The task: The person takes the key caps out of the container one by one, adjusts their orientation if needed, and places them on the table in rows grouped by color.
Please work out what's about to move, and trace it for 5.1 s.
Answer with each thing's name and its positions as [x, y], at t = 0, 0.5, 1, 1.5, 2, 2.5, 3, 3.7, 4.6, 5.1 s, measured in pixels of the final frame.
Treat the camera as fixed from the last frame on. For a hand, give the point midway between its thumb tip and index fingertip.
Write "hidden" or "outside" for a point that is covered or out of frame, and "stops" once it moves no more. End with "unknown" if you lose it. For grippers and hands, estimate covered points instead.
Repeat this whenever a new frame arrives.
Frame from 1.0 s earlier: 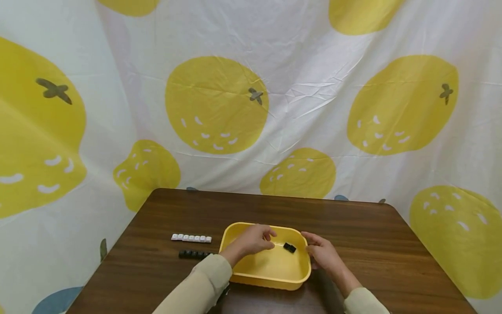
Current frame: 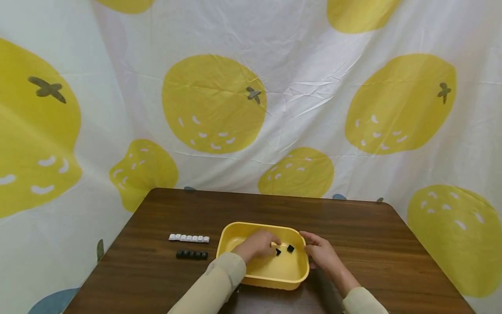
black key cap: [278, 252] [275, 247] [272, 245] [272, 245] [266, 241] [257, 238] [243, 232] [210, 230] [173, 244] [172, 253]
left hand: [279, 244] [275, 244] [271, 242] [273, 242] [269, 238] [260, 235] [247, 229] [217, 227] [182, 242] [181, 249]

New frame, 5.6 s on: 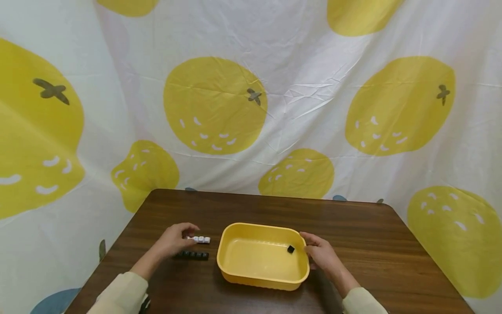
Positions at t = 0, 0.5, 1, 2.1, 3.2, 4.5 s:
black key cap: [290, 249] [290, 249] [291, 250] hidden [251, 233] [199, 232]
left hand: [204, 232] [277, 238] [289, 245] [282, 240] [255, 231] [205, 228]

